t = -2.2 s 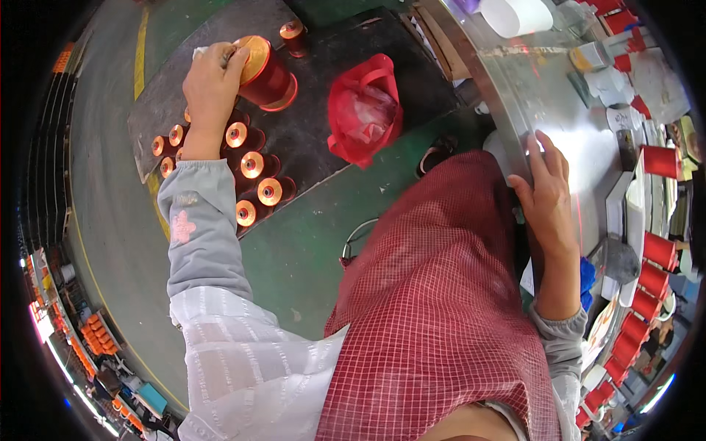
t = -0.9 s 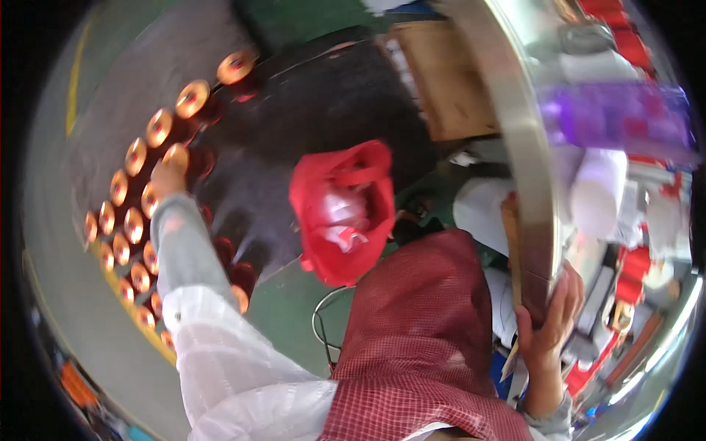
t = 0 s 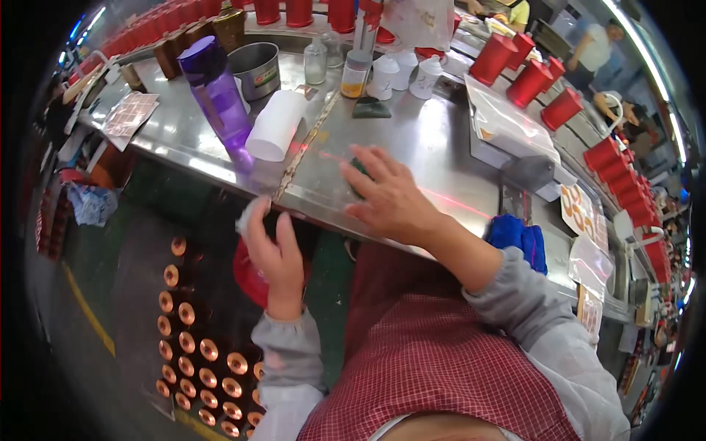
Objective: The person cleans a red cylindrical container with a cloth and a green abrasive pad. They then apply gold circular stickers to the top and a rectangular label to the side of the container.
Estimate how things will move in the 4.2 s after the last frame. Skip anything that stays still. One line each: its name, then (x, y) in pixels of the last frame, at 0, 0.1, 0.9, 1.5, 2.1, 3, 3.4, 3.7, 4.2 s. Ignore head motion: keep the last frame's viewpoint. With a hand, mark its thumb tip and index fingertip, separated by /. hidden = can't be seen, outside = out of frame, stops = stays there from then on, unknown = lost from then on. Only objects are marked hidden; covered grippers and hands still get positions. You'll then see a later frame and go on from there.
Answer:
white tissue roll: (277, 126) (277, 126) (405, 179) (396, 203) (370, 188) (317, 103) (329, 91) (275, 80) (294, 87)
white tissue sheet: hidden hidden hidden (479, 187) (458, 169) (360, 108) (374, 99) (447, 90) (465, 125)
left hand: (283, 216)/(265, 199) (298, 146)/(275, 121) (368, 179)/(403, 153) (347, 198)/(394, 173) (332, 173)/(366, 160) (319, 87)/(319, 77) (329, 73)/(333, 71) (275, 60)/(284, 59) (310, 119)/(280, 83)
right hand: (354, 209)/(348, 167) (385, 220)/(380, 176) (470, 174)/(444, 157) (508, 160)/(500, 161) (509, 105)/(499, 112) (385, 109)/(384, 103) (400, 99)/(399, 96) (458, 95)/(457, 84) (466, 96)/(460, 84)

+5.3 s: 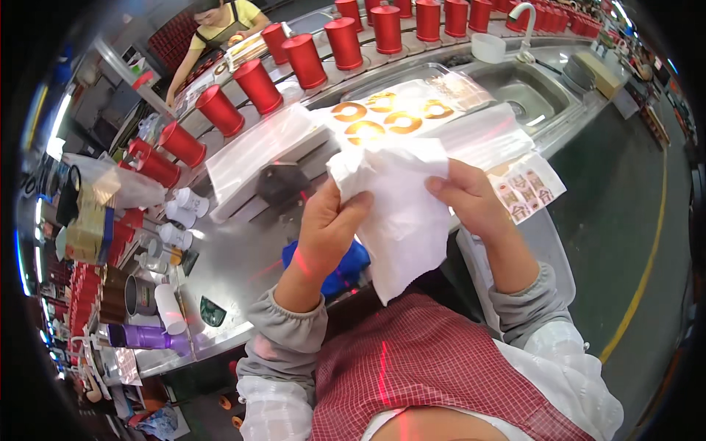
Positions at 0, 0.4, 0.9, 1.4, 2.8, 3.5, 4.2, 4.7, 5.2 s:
white tissue sheet: (397, 209) (475, 187) (568, 227) (634, 176) (575, 232) hidden hidden hidden hidden
left hand: (365, 197)/(371, 170) (439, 170)/(439, 141) (487, 168)/(486, 139) (593, 158)/(552, 54) (567, 212)/(565, 216) (583, 186)/(575, 196) (526, 227)/(520, 242) stops
right hand: (428, 183)/(413, 170) (515, 185)/(501, 175) (585, 208)/(586, 180) (645, 189)/(656, 158) (589, 235)/(571, 229) (611, 226)/(595, 208) (618, 203)/(604, 183) (616, 198)/(603, 180) (617, 194)/(606, 177)

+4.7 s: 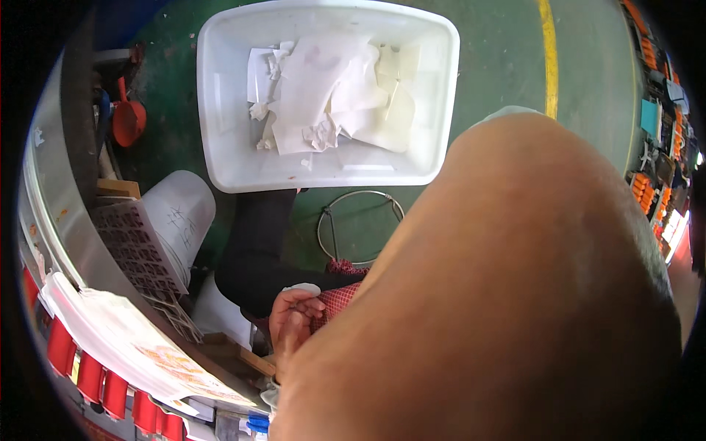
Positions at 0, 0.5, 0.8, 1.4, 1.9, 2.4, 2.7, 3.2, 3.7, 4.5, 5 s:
white tissue sheet: hidden hidden hidden hidden (342, 270) (368, 251) (335, 252) (325, 244) outside hidden hidden
left hand: (296, 315)/(307, 292) (296, 306)/(308, 287) (298, 307)/(308, 287) (307, 303)/(313, 281) (244, 298)/(304, 249) (325, 246)/(329, 211) (298, 258)/(295, 226) (278, 268)/(280, 245) outside outside outside
right hand: (452, 424)/outside (454, 432)/outside (460, 437)/outside outside (383, 290)/(336, 273) (367, 246)/(330, 232) (406, 219)/(344, 183) (376, 248)/(358, 231) outside unknown

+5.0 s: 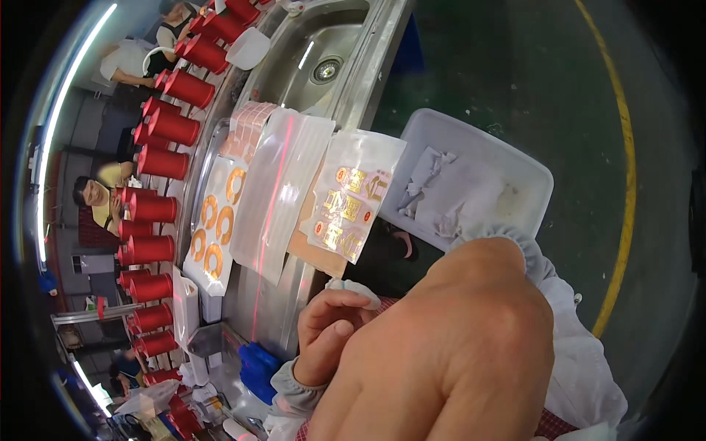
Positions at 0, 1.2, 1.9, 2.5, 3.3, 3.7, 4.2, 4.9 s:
white tissue sheet: hidden hidden outside (315, 431) (283, 403) outside hidden hidden
left hand: (347, 327)/(364, 302) (362, 385)/(374, 364) (348, 380)/(358, 367) (342, 375)/(352, 364) (346, 367)/(354, 356) stops
right hand: outside/(448, 439) outside outside (323, 431)/(308, 423) (302, 413)/(291, 408) outside outside outside

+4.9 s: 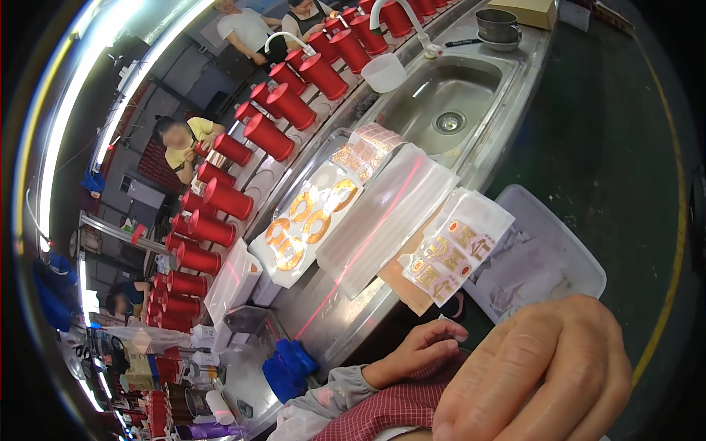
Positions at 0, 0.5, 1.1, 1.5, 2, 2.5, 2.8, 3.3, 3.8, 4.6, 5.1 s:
blue cloth: (289, 369) (289, 369) (289, 369) (289, 369) (289, 369) (318, 353) (298, 367) (311, 358) (308, 360) (307, 355) (312, 359)
left hand: (453, 345)/(463, 335) (456, 346)/(466, 334) (451, 347)/(461, 336) (447, 333)/(454, 326) (355, 396)/(364, 389) (283, 401)/(276, 391) (304, 377)/(285, 363) (307, 379)/(289, 365) (312, 394)/(299, 378) stops
right hand: outside (525, 415)/(524, 427) (554, 237)/(563, 207) (535, 210)/(530, 199) (368, 340)/(358, 337) (324, 315)/(325, 302) (323, 360)/(313, 340) (344, 333)/(341, 324) (345, 347)/(324, 346) (352, 347)/(317, 344) (348, 349)/(329, 350)

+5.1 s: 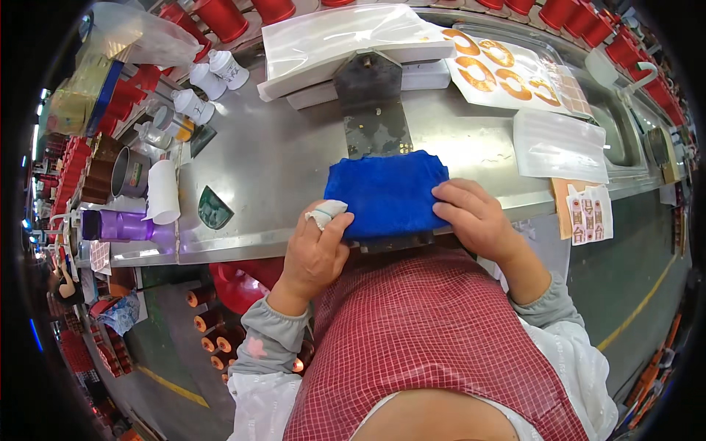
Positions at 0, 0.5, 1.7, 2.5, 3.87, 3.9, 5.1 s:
blue cloth: (387, 195) (384, 180) (387, 203) stops
green scraper pad: (214, 209) (214, 209) (236, 181) (306, 194) hidden hidden (338, 136)
plain red canister: hidden hidden hidden hidden outside outside (275, 139)
left hand: (339, 242)/(348, 212) (400, 233)/(389, 191) (249, 191)/(221, 184) (324, 196)/(288, 145) (299, 147)/(302, 138) (300, 146)/(304, 137) (218, 127)/(279, 99)
right hand: (450, 217)/(438, 204) (407, 222)/(400, 180) (346, 190)/(312, 161) (339, 206)/(268, 152) outside outside (288, 96)/(284, 108)

